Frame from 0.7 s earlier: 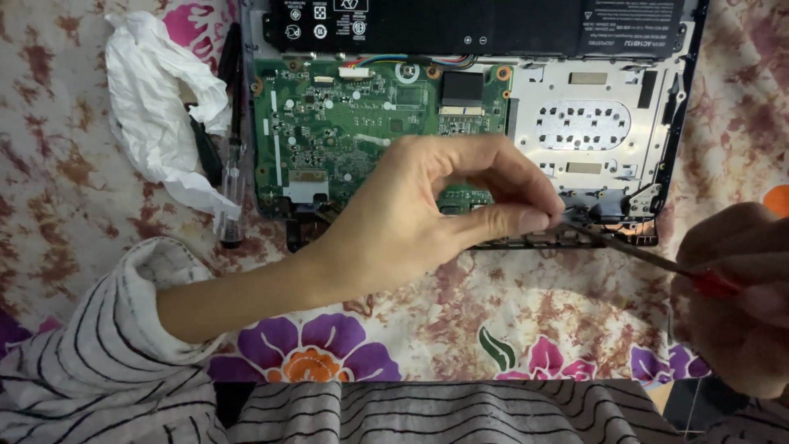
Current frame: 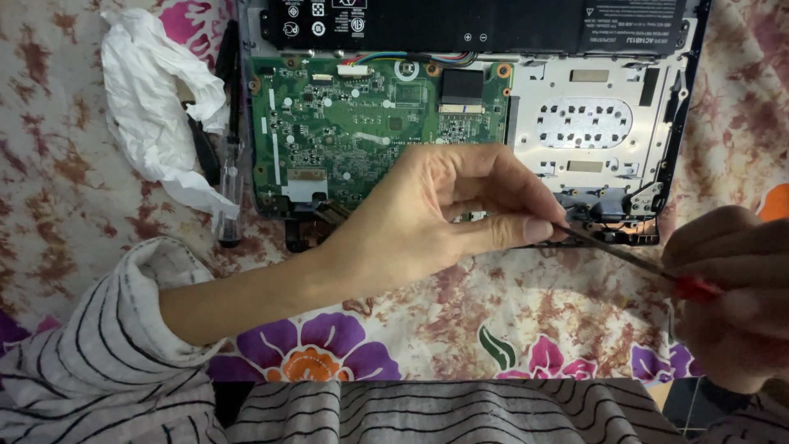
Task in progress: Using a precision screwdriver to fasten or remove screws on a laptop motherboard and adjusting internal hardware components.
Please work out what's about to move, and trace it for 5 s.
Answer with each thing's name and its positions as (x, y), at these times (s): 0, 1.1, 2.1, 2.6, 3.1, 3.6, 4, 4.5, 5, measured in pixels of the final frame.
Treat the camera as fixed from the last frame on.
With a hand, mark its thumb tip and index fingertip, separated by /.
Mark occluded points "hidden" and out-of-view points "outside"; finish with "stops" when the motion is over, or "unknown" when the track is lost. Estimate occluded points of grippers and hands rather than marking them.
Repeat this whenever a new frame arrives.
red-handled screwdriver: (684, 284) (635, 243) (626, 237) (611, 248) (604, 254) (614, 244) (610, 244) (622, 245) (628, 241)
left hand: (542, 241)/(549, 217) (509, 208)/(518, 206) (510, 207)/(517, 204) (510, 226)/(533, 192) (590, 260)/(583, 234) (594, 265)/(594, 230) (602, 256)/(610, 242) (598, 261)/(626, 242) (593, 241)/(653, 206)
right hand: (772, 343)/(711, 310) (660, 258)/(631, 240) (644, 253)/(645, 226) (609, 259)/(625, 250) (564, 258)/(596, 247) (601, 283)/(620, 240) (603, 293)/(607, 229) (605, 297)/(640, 251) (602, 267)/(646, 237)

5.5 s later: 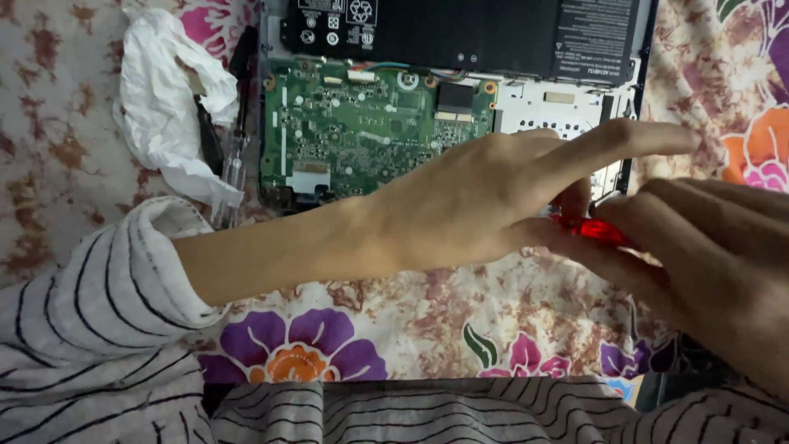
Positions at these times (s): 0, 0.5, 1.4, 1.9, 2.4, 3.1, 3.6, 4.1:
left hand: (590, 253)/(666, 155) (597, 253)/(666, 141) (562, 236)/(664, 170) (538, 207)/(681, 150) (581, 225)/(692, 140) (581, 245)/(655, 176) (562, 257)/(606, 190) (556, 252)/(613, 169)
right hand: (565, 254)/(596, 225) (574, 239)/(619, 234) (590, 252)/(590, 217) (581, 256)/(569, 221) (569, 269)/(575, 209) (568, 257)/(598, 223) (567, 248)/(610, 239) (572, 246)/(595, 212)

